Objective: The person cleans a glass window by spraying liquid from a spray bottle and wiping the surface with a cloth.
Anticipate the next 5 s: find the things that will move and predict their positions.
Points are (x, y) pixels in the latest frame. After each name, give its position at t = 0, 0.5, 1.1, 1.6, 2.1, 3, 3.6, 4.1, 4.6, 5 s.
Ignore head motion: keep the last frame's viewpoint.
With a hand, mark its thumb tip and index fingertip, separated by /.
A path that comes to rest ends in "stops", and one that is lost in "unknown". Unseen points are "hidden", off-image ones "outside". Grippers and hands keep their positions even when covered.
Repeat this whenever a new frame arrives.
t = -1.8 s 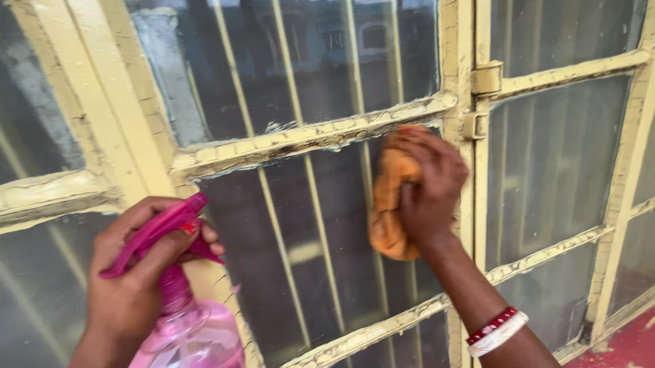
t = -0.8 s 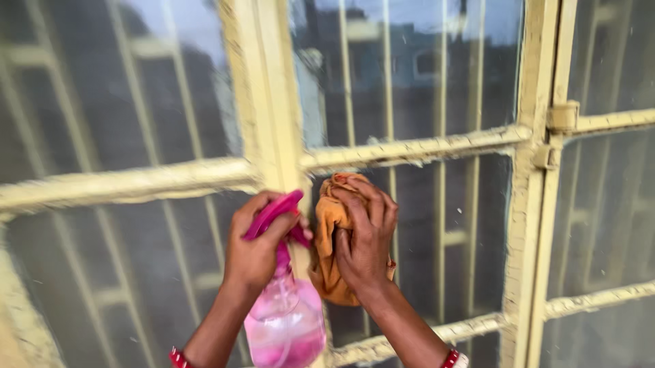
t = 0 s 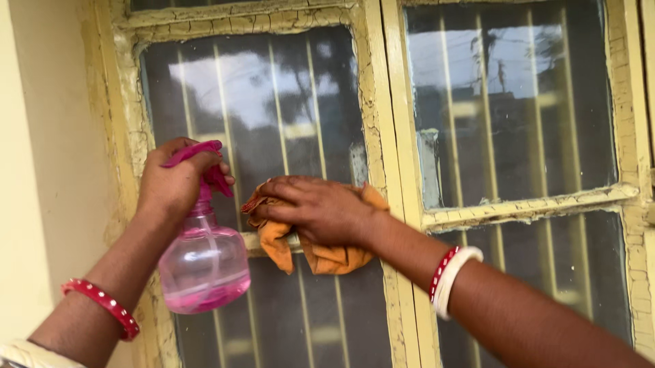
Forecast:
pink spray bottle: (203, 240) (183, 212) (135, 214) (185, 158) (196, 181) (186, 175) (184, 175) (166, 156) stops
orange cloth: (307, 240) (290, 201) (283, 159) (275, 172) (289, 180) (289, 110) (277, 140) (216, 120) (228, 108) (325, 96)
left hand: (211, 157)/(214, 152) (195, 131)/(200, 127) (169, 133)/(177, 132) (194, 72)/(205, 71) (211, 98)/(217, 101) (190, 91)/(182, 55) (188, 89)/(179, 57) (151, 64)/(132, 25) (156, 71)/(133, 34) (147, 63)/(131, 25)
right hand: (281, 222)/(248, 205) (272, 173)/(247, 153) (277, 126)/(252, 93) (273, 149)/(243, 120) (277, 158)/(245, 131) (292, 81)/(266, 42) (279, 115)/(251, 82) (207, 87)/(175, 41) (217, 82)/(192, 43) (334, 62)/(325, 20)

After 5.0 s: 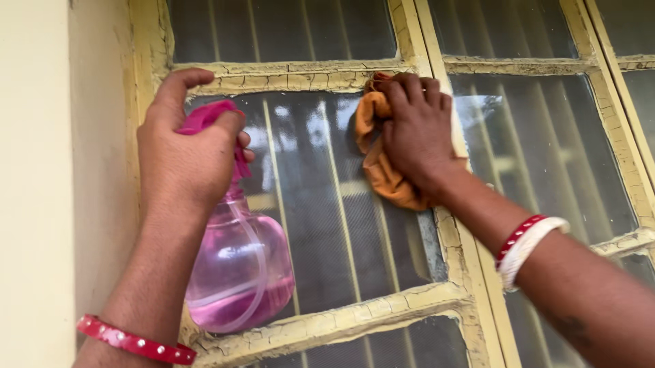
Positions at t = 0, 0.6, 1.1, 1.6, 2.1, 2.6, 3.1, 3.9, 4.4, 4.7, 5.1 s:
pink spray bottle: (235, 227) (232, 223) (239, 228) (234, 238) (239, 244) (236, 229) (236, 237) (221, 206) (218, 206) (232, 233) (249, 280)
orange cloth: (381, 153) (284, 160) (300, 217) (333, 151) (340, 171) (290, 167) (327, 220) (279, 198) (313, 260) (336, 275) (368, 219)
left hand: (232, 118)/(215, 78) (214, 105)/(194, 59) (235, 114)/(225, 73) (244, 131)/(236, 94) (252, 144)/(246, 99) (235, 116)/(214, 70) (239, 127)/(224, 80) (182, 78)/(138, 15) (179, 86)/(138, 34) (236, 122)/(219, 68) (269, 181)/(260, 136)
right hand: (393, 121)/(386, 83) (196, 133)/(190, 125) (242, 187)/(227, 157) (320, 124)/(315, 87) (349, 147)/(336, 106) (298, 130)/(286, 88) (305, 198)/(276, 188) (228, 153)/(214, 106) (247, 256)/(218, 190) (295, 254)/(261, 219) (371, 202)/(366, 158)

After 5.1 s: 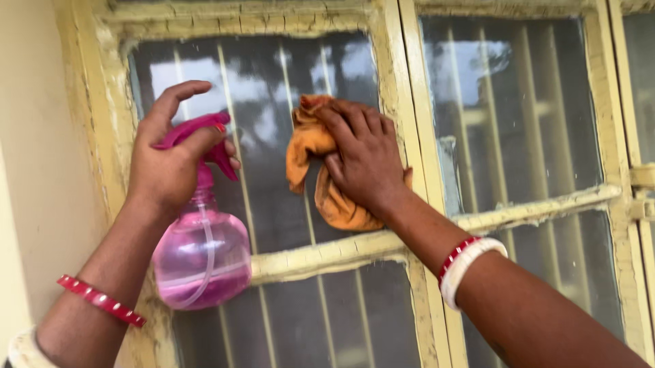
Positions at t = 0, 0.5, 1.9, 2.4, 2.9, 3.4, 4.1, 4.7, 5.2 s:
pink spray bottle: (202, 225) (142, 314) (166, 331) (164, 332) (155, 326) (171, 345) outside outside outside
orange cloth: (325, 172) (325, 175) (352, 209) (321, 210) (245, 283) (314, 260) (348, 278) (229, 360) (305, 329)
left hand: (218, 132)/(209, 85) (185, 210)/(189, 162) (188, 225)/(180, 174) (172, 227)/(159, 176) (141, 226)/(120, 169) (184, 244)/(174, 194) (197, 325)/(195, 272) (189, 319)/(178, 276) (188, 327)/(191, 281)
right hand: (330, 156)/(323, 111) (332, 158)/(324, 113) (362, 193)/(350, 149) (330, 193)/(320, 148) (203, 268)/(174, 240) (309, 247)/(273, 225) (367, 270)/(353, 230) (211, 335)/(192, 298) (321, 311)/(292, 280)

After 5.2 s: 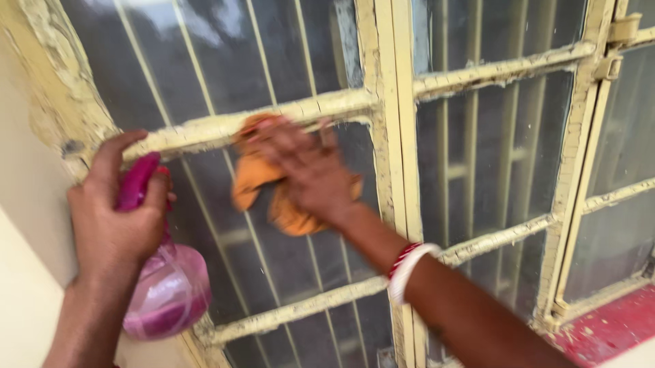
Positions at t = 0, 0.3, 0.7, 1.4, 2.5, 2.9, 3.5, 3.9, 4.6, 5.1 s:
pink spray bottle: (162, 261) (166, 261) (169, 263) (170, 263) (173, 275) (183, 292) (183, 293) (178, 280) (174, 294) (186, 361)
orange cloth: (276, 184) (339, 167) (326, 168) (208, 222) (338, 179) (331, 178) (255, 199) (206, 243) (319, 187) (318, 197)
left hand: (156, 174)/(148, 133) (162, 177)/(154, 140) (165, 178)/(154, 138) (167, 176)/(152, 138) (177, 196)/(170, 160) (191, 222)/(191, 181) (202, 219)/(186, 173) (170, 214)/(143, 166) (174, 219)/(153, 177) (178, 284)/(148, 236)
right hand: (291, 170)/(258, 140) (353, 153)/(333, 124) (344, 158)/(327, 122) (199, 200)/(172, 174) (356, 166)/(335, 137) (347, 169)/(328, 138) (267, 195)/(244, 161) (193, 237)/(172, 201) (339, 183)/(314, 150) (334, 197)/(324, 155)

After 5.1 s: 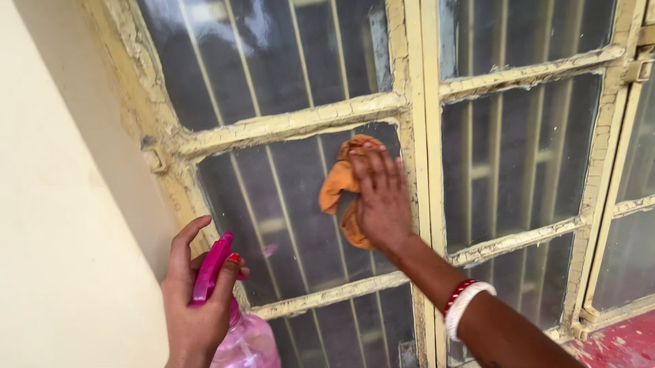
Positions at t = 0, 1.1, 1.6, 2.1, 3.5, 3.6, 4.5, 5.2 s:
pink spray bottle: (237, 325) (295, 318) (337, 304) (328, 313) (321, 315) (324, 317) (287, 320) (324, 318)
orange cloth: (348, 192) (342, 213) (362, 206) (356, 214) (374, 242) (370, 243) (291, 268) (378, 240)
left hand: (231, 260)/(207, 218) (284, 264)/(250, 230) (319, 256)/(289, 237) (306, 266)/(281, 243) (310, 262)/(294, 235) (309, 259)/(294, 236) (271, 261)/(254, 238) (313, 260)/(300, 237)
right hand: (363, 192)/(355, 153) (366, 210)/(338, 178) (381, 205)/(363, 174) (372, 224)/(362, 181) (395, 247)/(378, 206) (394, 250)/(379, 206) (285, 289)/(267, 248) (398, 250)/(383, 208)

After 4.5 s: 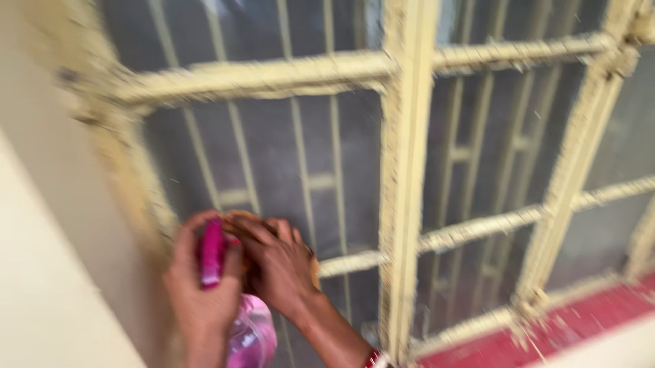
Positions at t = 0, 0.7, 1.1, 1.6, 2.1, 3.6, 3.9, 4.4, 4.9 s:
pink spray bottle: (246, 310) (289, 308) (274, 317) (247, 330) (270, 325) (248, 366) (281, 347) (285, 347) outside
orange cloth: (254, 250) (352, 224) (324, 229) (259, 263) (318, 239) (280, 283) (346, 259) (351, 261) (253, 277)
left hand: (230, 242)/(210, 214) (280, 242)/(266, 216) (260, 246)/(244, 218) (231, 254)/(212, 226) (258, 251)/(244, 224) (241, 288)/(227, 255) (276, 271)/(262, 245) (280, 275)/(269, 248) (230, 290)/(215, 268)
right hand: (246, 273)/(226, 226) (373, 234)/(361, 189) (340, 239)/(331, 193) (246, 294)/(235, 253) (346, 249)/(319, 210) (297, 292)/(272, 259) (361, 269)/(347, 233) (368, 266)/(362, 227) (260, 292)/(245, 256)

